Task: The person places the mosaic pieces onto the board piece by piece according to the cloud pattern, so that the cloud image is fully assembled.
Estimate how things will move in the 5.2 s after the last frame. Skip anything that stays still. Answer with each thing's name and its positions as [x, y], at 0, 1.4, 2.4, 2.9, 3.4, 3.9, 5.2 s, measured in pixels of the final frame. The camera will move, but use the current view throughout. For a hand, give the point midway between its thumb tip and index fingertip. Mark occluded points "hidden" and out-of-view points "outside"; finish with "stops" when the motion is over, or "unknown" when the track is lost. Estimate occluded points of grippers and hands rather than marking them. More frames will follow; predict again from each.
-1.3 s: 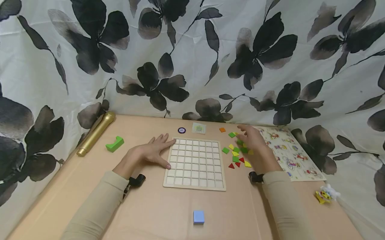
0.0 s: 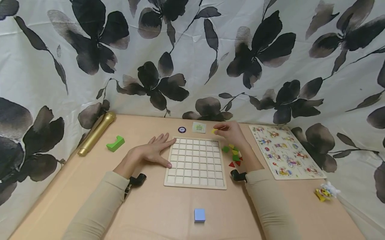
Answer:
yellow mosaic tile: [214, 131] [189, 147] stops
orange square tile: [222, 129] [222, 129] [221, 128] [222, 130] [207, 132] [196, 146] [196, 147]
right hand: [213, 130] [188, 147] [219, 127] [220, 131] [206, 131] [196, 148] [243, 139]

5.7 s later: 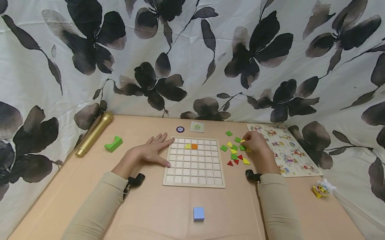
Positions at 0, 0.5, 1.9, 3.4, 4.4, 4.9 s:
yellow mosaic tile: [243, 141] [227, 128] [200, 147] stops
yellow mosaic tile: [248, 150] [248, 150] [248, 150] [248, 149] [190, 140] [181, 151]
right hand: [242, 142] [226, 127] [198, 146] [248, 151] [190, 140] [180, 151]

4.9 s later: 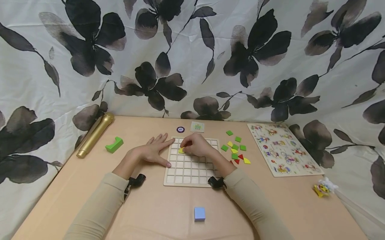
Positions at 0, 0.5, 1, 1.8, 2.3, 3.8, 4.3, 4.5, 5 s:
green square tile: [229, 133] [229, 133] [229, 133] [229, 133] [230, 134] [194, 145] [187, 151] stops
right hand: [180, 150] [180, 152] [191, 137] [225, 130] [227, 135] [194, 146] [188, 153] [188, 153] [195, 142]

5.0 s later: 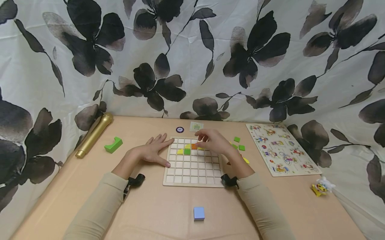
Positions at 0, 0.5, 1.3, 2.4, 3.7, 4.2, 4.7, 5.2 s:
green square tile: [224, 148] [224, 148] [223, 147] [202, 143] [194, 152] stops
right hand: [194, 142] [221, 138] [221, 149] [204, 144] [199, 143] [230, 129] [234, 137] [237, 139]

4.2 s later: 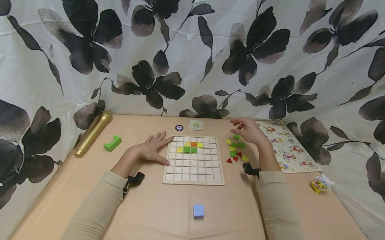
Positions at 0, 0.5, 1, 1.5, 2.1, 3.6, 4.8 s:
green square tile: [236, 137] [236, 136] [238, 137] [230, 130] [207, 141] [201, 150] [201, 150]
right hand: [230, 127] [234, 135] [236, 137] [230, 129] [206, 143] [219, 135] [225, 140]

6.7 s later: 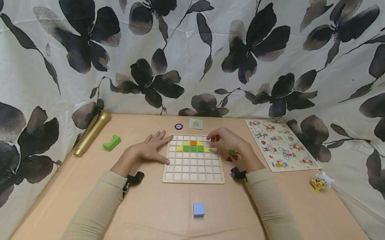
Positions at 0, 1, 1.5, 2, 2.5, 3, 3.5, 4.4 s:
yellow mosaic tile: hidden [231, 147] [227, 143] [206, 142] [183, 151] [180, 153] stops
right hand: [208, 144] [230, 148] [225, 142] [205, 143] [184, 153] [178, 157] [179, 157] [216, 133]

